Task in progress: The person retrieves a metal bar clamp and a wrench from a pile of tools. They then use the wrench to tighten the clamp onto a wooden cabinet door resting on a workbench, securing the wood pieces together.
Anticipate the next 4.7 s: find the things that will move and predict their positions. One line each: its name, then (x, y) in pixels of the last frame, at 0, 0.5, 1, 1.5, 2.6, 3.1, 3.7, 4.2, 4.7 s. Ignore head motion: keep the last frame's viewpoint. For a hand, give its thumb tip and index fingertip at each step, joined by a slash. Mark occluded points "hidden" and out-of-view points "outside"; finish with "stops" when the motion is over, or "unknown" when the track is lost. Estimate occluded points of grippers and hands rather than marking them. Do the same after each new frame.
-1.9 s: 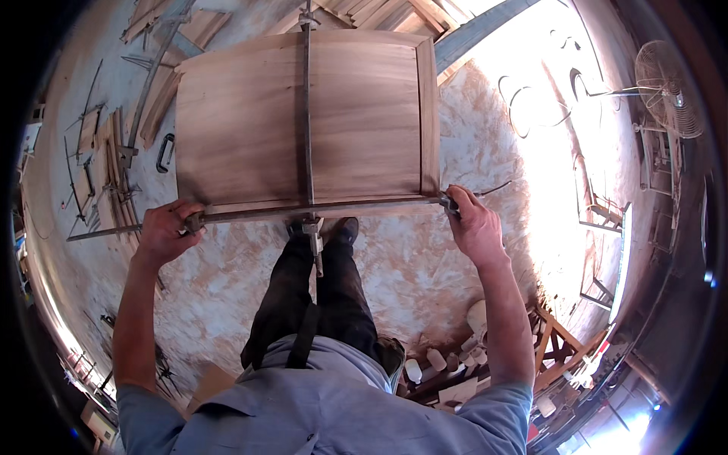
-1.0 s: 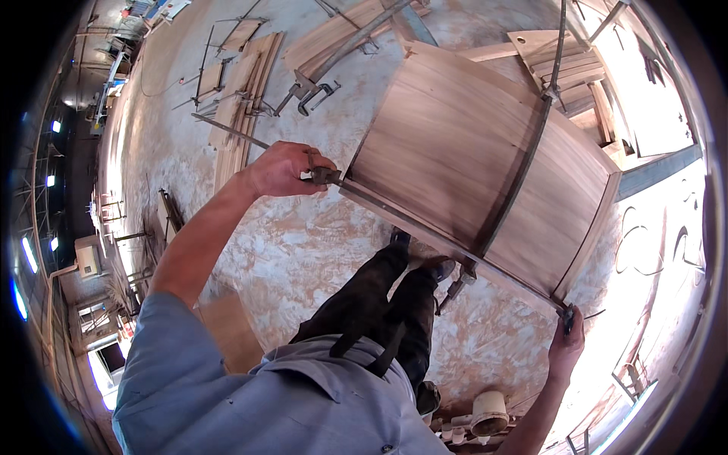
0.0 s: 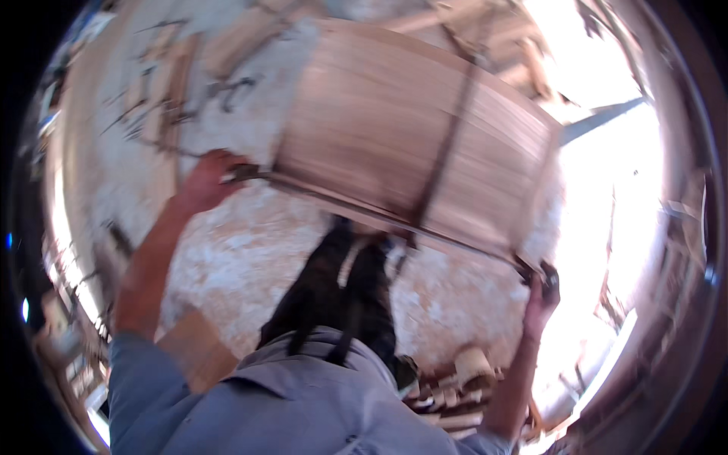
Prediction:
long steel bar clamp: (364, 213) (378, 217) (350, 200) (379, 217) (383, 211) (346, 199) (350, 198) stops
double-ended ring wrench: (548, 280) (529, 293) (525, 294) (520, 292) (515, 291) stops
left hand: (242, 185)/(248, 162) (228, 182)/(236, 158) (249, 181)/(252, 157) (225, 179)/(234, 157) (220, 155)/(228, 144) (244, 170)/(247, 159) (250, 164)/(243, 170) (247, 174)/(256, 148) (240, 190)/(260, 149)
right hand: (538, 277)/(545, 265) (542, 265)/(530, 264) (541, 266)/(532, 263) (542, 259)/(523, 259) (531, 257)/(518, 257) (526, 258)/(528, 255) stops

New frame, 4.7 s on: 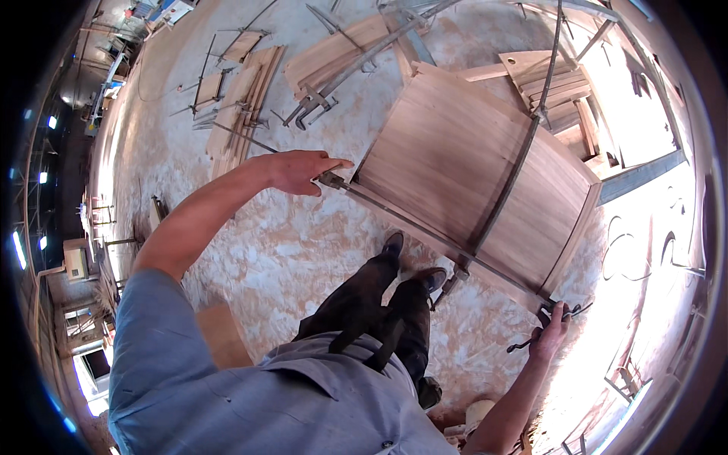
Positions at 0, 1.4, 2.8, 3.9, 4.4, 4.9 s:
long steel bar clamp: (419, 225) (393, 206) (404, 210) (432, 211) (430, 229) (410, 241)
double-ended ring wrench: (544, 329) (341, 197) (310, 197) (465, 399) (555, 308) (528, 192)
left hand: (321, 194)/(344, 163) (338, 190)/(339, 174) (307, 165)/(308, 158) (299, 162)/(319, 152) (306, 165)/(320, 157) (312, 164)/(309, 147)
right hand: (562, 302)/(561, 301) (350, 203)/(356, 201) (317, 197)/(310, 192) (493, 380)/(486, 369) (557, 282)/(549, 283) (592, 268)/(598, 267)

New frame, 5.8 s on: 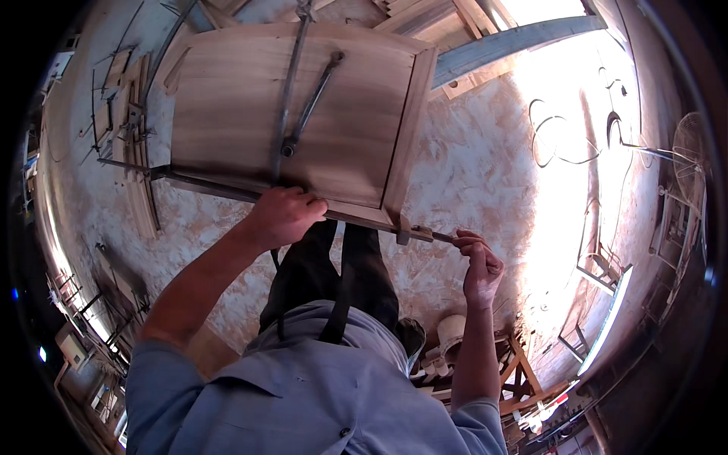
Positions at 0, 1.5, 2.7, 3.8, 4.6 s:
right hand: (473, 243)/(459, 250) (474, 218)/(465, 227) (452, 235)/(455, 215) (455, 221)/(456, 247) (465, 247)/(462, 241)

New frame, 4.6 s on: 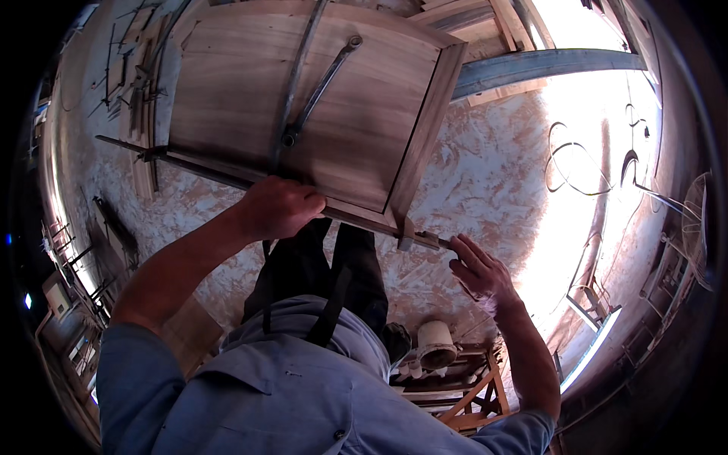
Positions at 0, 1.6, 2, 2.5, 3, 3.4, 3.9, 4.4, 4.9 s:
long steel bar clamp: (250, 185) (248, 190) (253, 187) (258, 187) (250, 187) (248, 174) (240, 177) (200, 172) (200, 172)
long steel bar clamp: (173, 23) (173, 23) (173, 23) (173, 23) (173, 23) (173, 23) (173, 23) (173, 23) outside
left hand: (313, 217)/(311, 207) (316, 213)/(310, 208) (322, 213)/(315, 209) (325, 215)/(315, 209) (326, 217)/(317, 210) (335, 213)/(330, 204) (346, 209)/(341, 199) (187, 49)/(184, 35) (198, 27)/(196, 32)
right hand: (460, 268)/(457, 263) (487, 225)/(476, 219) (478, 216)/(468, 219) (468, 218)/(464, 224) (462, 220)/(459, 227) (480, 198)/(469, 209) (503, 229)/(519, 218) (361, 219)/(378, 198) (331, 125)/(360, 118)

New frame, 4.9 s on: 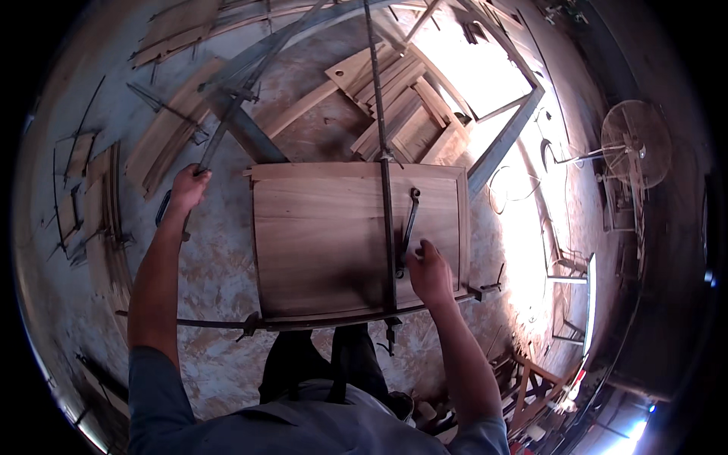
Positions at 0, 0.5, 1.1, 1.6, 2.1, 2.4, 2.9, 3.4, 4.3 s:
long steel bar clamp: (233, 110) (217, 103) (66, 222) (100, 403) (163, 417) (197, 413) (235, 408) (333, 364) outside
double-ended ring wrench: (408, 231) (423, 231) (473, 255) (460, 344) (364, 424) (342, 418) (360, 421) (392, 453) (380, 443)
left hand: (208, 173)/(204, 178) (190, 157)/(187, 169) (60, 191)/(64, 204) (113, 394)/(118, 386) (236, 414)/(232, 408) (261, 411)/(258, 407) (281, 409)/(280, 408) (336, 395)/(341, 400) (249, 415)/(270, 412)
right hand: (411, 254)/(422, 242) (424, 226)/(423, 227) (483, 236)/(471, 229) (463, 320)/(452, 315) (358, 407)/(347, 405) (336, 405)/(325, 400) (366, 407)/(362, 394) (423, 428)/(424, 415) (357, 432)/(362, 424)

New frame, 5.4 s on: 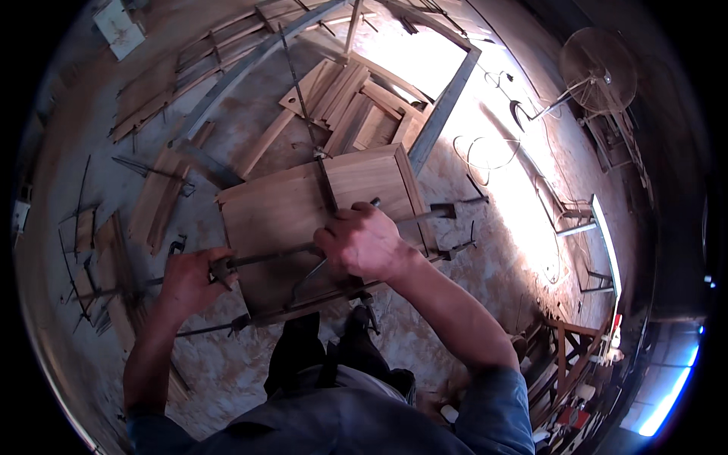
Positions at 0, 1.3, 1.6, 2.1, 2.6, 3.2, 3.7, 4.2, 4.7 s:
long steel bar clamp: (279, 253) (282, 185) (274, 187) (248, 195) (249, 196) (253, 193) (283, 184) (285, 182) (258, 191)
double-ended ring wrench: (333, 250) (343, 175) (341, 175) (350, 169) (351, 170) (359, 168) (348, 174) (347, 174) (359, 169)
left hand: (230, 282)/(226, 253) (214, 217)/(210, 203) (218, 219)/(211, 205) (210, 218)/(204, 207) (211, 219)/(205, 208) (212, 220)/(206, 207) (196, 228)/(196, 206) (184, 215)/(195, 203) (203, 210)/(202, 218)
right hand: (331, 251)/(333, 242) (342, 173)/(345, 170) (341, 172)/(347, 168) (342, 168)/(345, 160) (342, 168)/(343, 160) (350, 166)/(348, 159) (343, 171)/(346, 167) (340, 171)/(345, 167) (351, 166)/(347, 158)

